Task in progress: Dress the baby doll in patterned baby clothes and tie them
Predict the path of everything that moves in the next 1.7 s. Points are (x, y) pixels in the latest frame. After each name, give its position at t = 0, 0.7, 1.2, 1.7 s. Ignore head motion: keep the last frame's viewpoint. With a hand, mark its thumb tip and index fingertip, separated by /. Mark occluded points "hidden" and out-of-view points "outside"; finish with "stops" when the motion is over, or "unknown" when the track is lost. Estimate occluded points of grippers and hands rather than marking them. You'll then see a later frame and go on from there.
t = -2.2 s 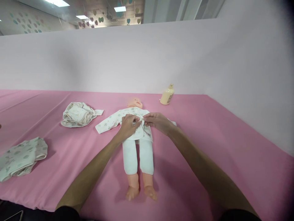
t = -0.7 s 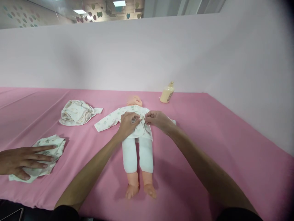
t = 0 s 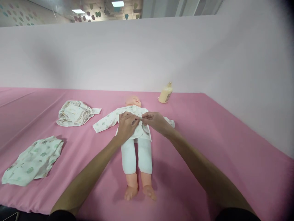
right hand: (142, 122)/(140, 120) (141, 117)/(139, 118) stops

